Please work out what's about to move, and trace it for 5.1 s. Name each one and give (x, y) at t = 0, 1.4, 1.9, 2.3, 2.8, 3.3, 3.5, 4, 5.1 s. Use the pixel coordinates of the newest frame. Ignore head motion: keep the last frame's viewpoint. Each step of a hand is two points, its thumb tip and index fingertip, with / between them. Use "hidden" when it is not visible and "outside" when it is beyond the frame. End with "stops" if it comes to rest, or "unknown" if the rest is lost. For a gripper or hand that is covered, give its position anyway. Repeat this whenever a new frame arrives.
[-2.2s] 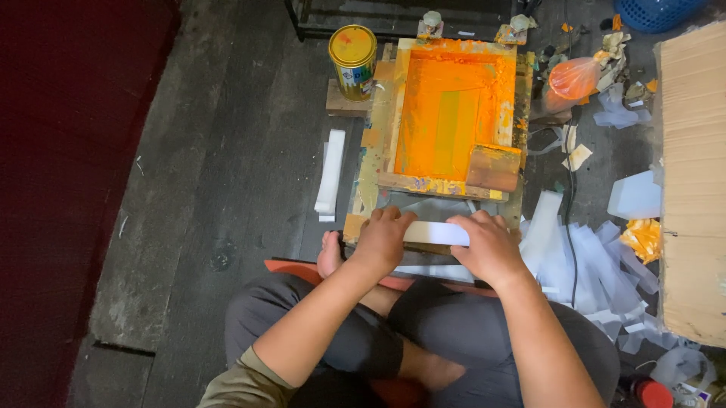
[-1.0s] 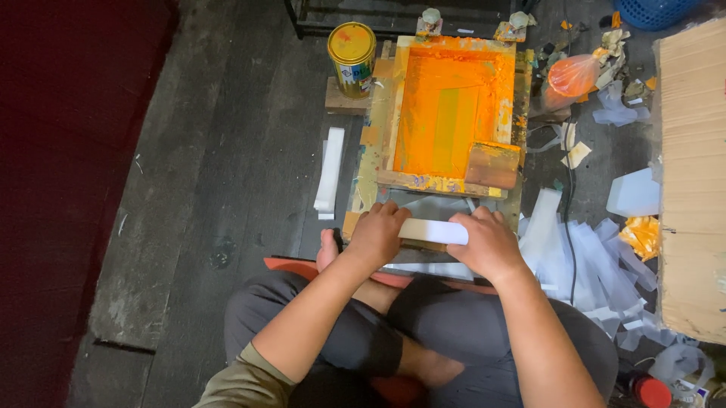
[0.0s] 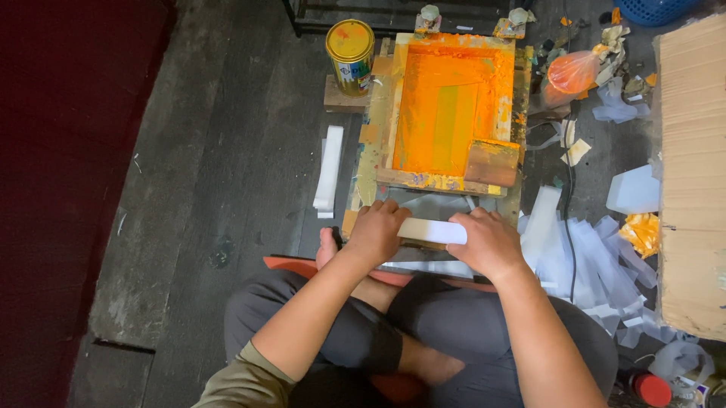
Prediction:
stack of white strips: (431, 231) (432, 233) (432, 232) (433, 232) (434, 231) (434, 231) (434, 231) (433, 230) (440, 246)
left hand: (397, 239)/(407, 215) (404, 241)/(407, 217) (405, 240)/(407, 215) (406, 240)/(408, 216) (407, 241)/(408, 214) (408, 240)/(409, 214) (407, 241)/(409, 214) (407, 240)/(409, 212) (382, 214)/(383, 200)
right hand: (449, 245)/(454, 227) (456, 247)/(455, 225) (456, 247)/(454, 225) (459, 246)/(457, 224) (460, 247)/(457, 223) (460, 245)/(457, 222) (461, 244)/(457, 222) (461, 243)/(457, 221) (497, 230)/(506, 193)

